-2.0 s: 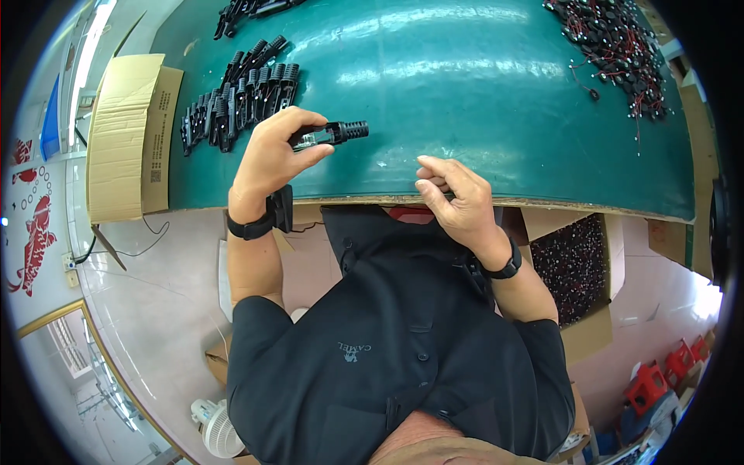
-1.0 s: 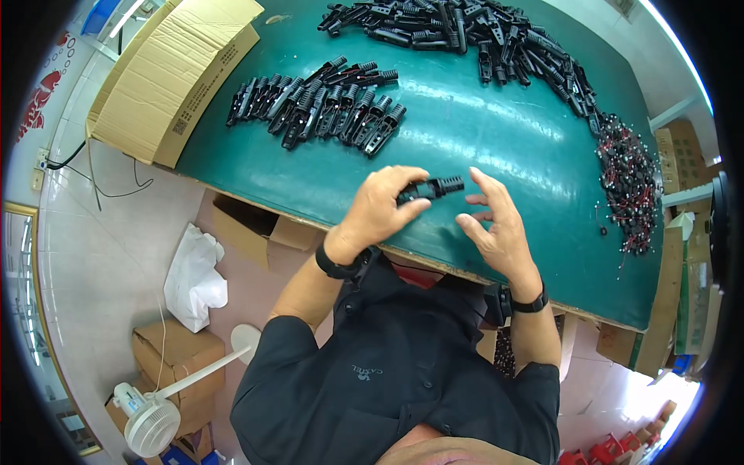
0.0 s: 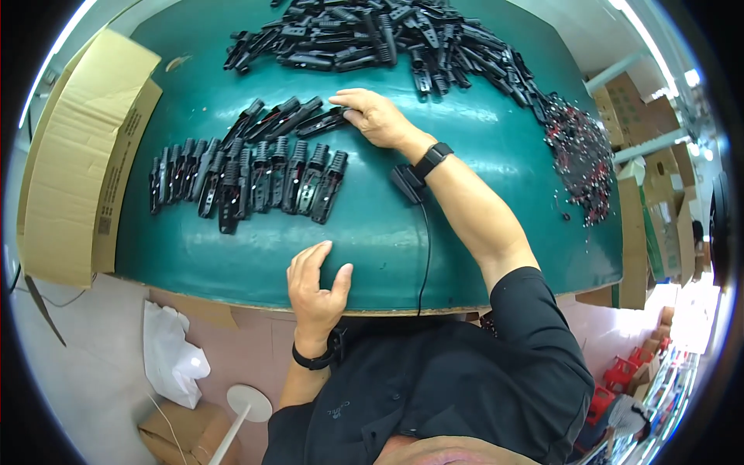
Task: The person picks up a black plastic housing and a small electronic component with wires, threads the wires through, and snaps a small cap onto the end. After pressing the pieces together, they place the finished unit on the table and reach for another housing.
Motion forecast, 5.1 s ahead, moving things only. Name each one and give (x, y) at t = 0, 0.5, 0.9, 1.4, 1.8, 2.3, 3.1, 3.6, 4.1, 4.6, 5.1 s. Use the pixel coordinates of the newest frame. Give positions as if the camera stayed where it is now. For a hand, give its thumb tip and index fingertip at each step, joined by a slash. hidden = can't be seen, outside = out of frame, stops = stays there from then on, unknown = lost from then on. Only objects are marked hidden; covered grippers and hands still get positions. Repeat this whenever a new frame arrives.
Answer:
black plastic housing: (324, 121) (340, 122) stops
black plastic housing: (421, 74) (419, 89) (411, 215) (391, 252) (398, 259) (406, 266) (412, 273) (414, 269) (419, 267) (422, 266) (424, 264)
round black component with wires: (566, 216) (566, 216) (566, 216) (566, 216) (560, 216) (553, 223) (508, 243) (494, 239) (484, 241) (471, 247) (471, 249)
left hand: (349, 268)/(331, 246) (341, 264)/(326, 244) (360, 250)/(354, 232) (381, 245)/(390, 230) (398, 260)/(397, 245) (414, 278)/(404, 250) (418, 283)/(407, 253) (416, 282)/(410, 251) (420, 279)/(414, 251) (425, 279)/(418, 253) (427, 278)/(419, 250)
right hand: (350, 116)/(339, 100) (421, 117)/(423, 105) (412, 246)/(414, 235) (574, 214)/(577, 210) (555, 213)/(558, 208) (549, 222)/(551, 212) (502, 243)/(509, 233) (494, 243)/(499, 240) (489, 248)/(489, 243) (479, 253)/(477, 251) (476, 251)/(476, 249)

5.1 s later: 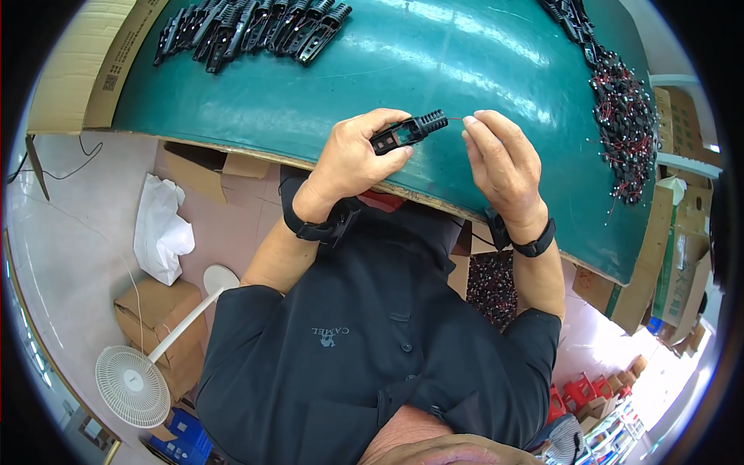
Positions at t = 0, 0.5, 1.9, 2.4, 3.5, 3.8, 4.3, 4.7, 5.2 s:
black plastic housing: (407, 133) (406, 134) (408, 143) (407, 141) (407, 146) (403, 148) (404, 139) (429, 97) (419, 97)
round black component with wires: (464, 120) (463, 126) (445, 130) (440, 126) hidden hidden hidden hidden hidden
left hand: (408, 152)/(406, 118) (409, 154)/(409, 123) (401, 166)/(406, 130) (400, 165)/(404, 125) (392, 168)/(403, 131) (369, 158)/(378, 129) (346, 129)/(350, 91) (392, 104)/(416, 71) (383, 110)/(409, 75)
right hand: (472, 133)/(469, 120) (464, 130)/(466, 116) (451, 140)/(450, 124) (437, 140)/(445, 122) (433, 146)/(442, 126) (416, 145)/(425, 127) (420, 152)/(430, 132) (445, 175)/(452, 160) (437, 180)/(443, 167)

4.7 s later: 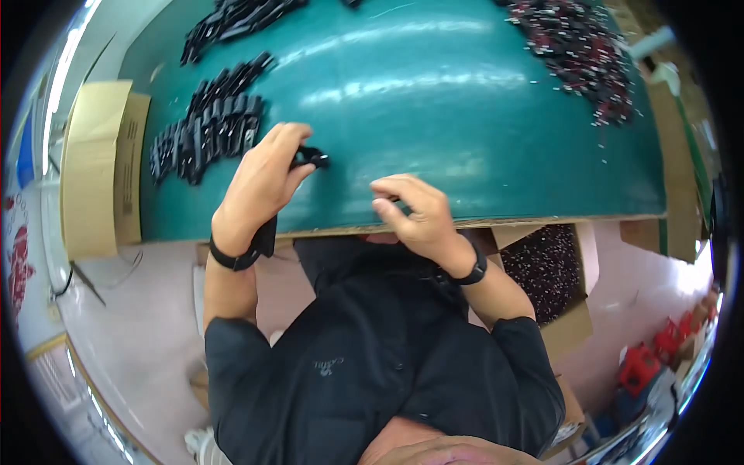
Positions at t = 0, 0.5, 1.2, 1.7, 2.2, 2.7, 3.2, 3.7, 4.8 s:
black plastic housing: (305, 157) (298, 163) (276, 194) (287, 212) (185, 172) (275, 151) (260, 84) (267, 75) (267, 75)
black plastic housing: hidden hidden hidden hidden outside outside outside (337, 7) (333, 180)
left hand: (306, 167)/(306, 132) (301, 176)/(302, 139) (279, 203)/(263, 174) (294, 221)/(283, 195) (203, 185)/(192, 171) (294, 168)/(277, 139) (283, 194)/(264, 173) (280, 194)/(263, 176) (344, 193)/(333, 164)
right hand: (376, 202)/(376, 187) (371, 211)/(370, 197) (365, 200)/(362, 184) (328, 203)/(322, 176) (355, 199)/(349, 178) (321, 138)/(291, 117) (287, 75)/(271, 63) (364, 15)/(372, 5) (547, 90)/(556, 84)

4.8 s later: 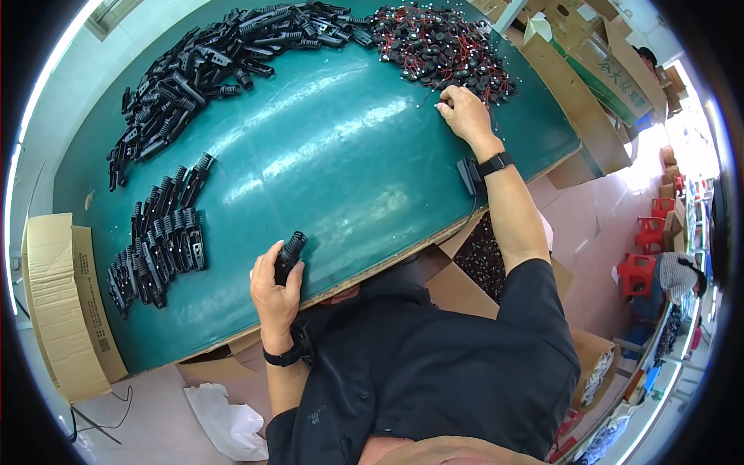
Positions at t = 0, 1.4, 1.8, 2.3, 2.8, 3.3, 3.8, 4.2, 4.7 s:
black plastic housing: (288, 258) (286, 260) (285, 262) (286, 259) (287, 261) (285, 259) (304, 242) stops
round black component with wires: (448, 102) (432, 124) (419, 142) (421, 147) (430, 131) (431, 140) (426, 150) (419, 157) (417, 160)
left hand: (300, 267)/(282, 244) (302, 265)/(284, 243) (303, 267)/(283, 245) (302, 267)/(284, 245) (303, 266)/(284, 244) (301, 263)/(280, 239) (323, 247)/(309, 210) (364, 201)/(359, 166) (376, 172)/(373, 150)
right hand: (440, 106)/(446, 97) (437, 127)/(427, 121) (418, 143)/(411, 135) (419, 152)/(416, 141) (425, 138)/(421, 126) (430, 143)/(425, 132) (424, 153)/(418, 140) (416, 161)/(410, 145) (419, 164)/(410, 152)

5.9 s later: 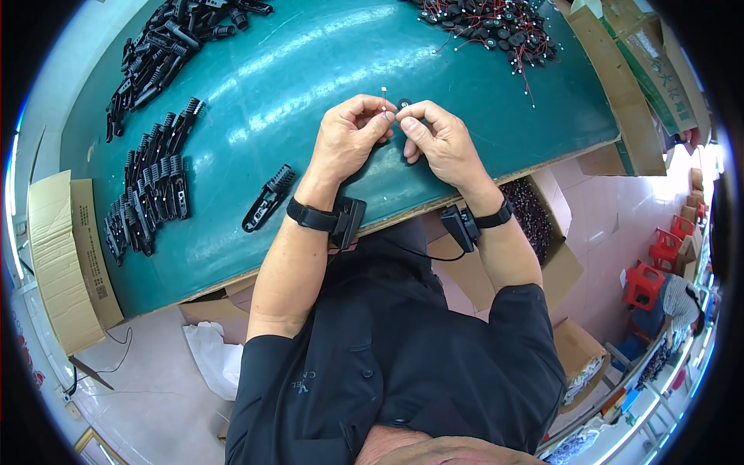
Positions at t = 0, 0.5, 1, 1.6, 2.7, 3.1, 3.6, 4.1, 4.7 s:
black plastic housing: (269, 199) (269, 199) (269, 199) (269, 199) (269, 199) (269, 199) (269, 199) (268, 197) (256, 215)
round black component with wires: (409, 155) (402, 125) (402, 124) (404, 121) (393, 126) (391, 140) (369, 159) (369, 150) (359, 149)
round black component with wires: (405, 105) hidden hidden hidden (403, 106) (424, 113) stops
left hand: (389, 115)/(391, 109) (387, 115)/(390, 110) (388, 117)/(391, 106) (387, 114)/(390, 105) (378, 121)/(379, 103) (353, 135)/(352, 122) (332, 153)/(330, 141) (281, 201)/(261, 172) (275, 223)/(255, 195)
right hand: (402, 120)/(397, 123) (399, 119)/(397, 120) (402, 119)/(395, 118) (403, 119)/(398, 118) (401, 120)/(396, 114) (384, 144)/(380, 133) (372, 158)/(362, 158) (361, 157)/(355, 148) (352, 159)/(347, 138)

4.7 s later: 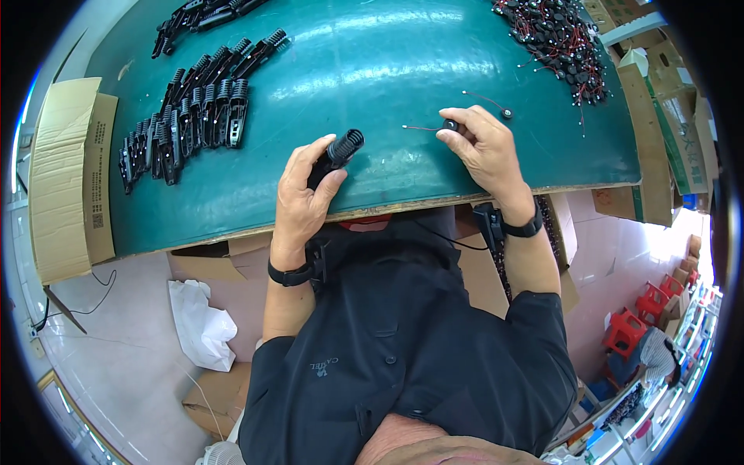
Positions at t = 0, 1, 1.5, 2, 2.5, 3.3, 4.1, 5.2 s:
black plastic housing: (334, 158) (333, 172) (340, 172) (352, 164) (358, 164) (357, 168) (354, 168) (328, 179)
round black component with wires: (450, 126) (382, 155) (387, 161) (387, 150) (391, 149) (386, 150) (379, 147) hidden
left hand: (344, 174)/(332, 139) (339, 181)/(334, 149) (342, 181)/(340, 148) (346, 181)/(341, 146) (349, 184)/(344, 147) (351, 188)/(344, 150) (349, 189)/(339, 152) (333, 195)/(328, 162)
right hand: (442, 132)/(442, 112) (396, 190)/(388, 155) (382, 181)/(377, 146) (377, 168)/(372, 135) (386, 164)/(378, 135) (381, 163)/(370, 135) (390, 152)/(366, 129) (366, 159)/(353, 146)

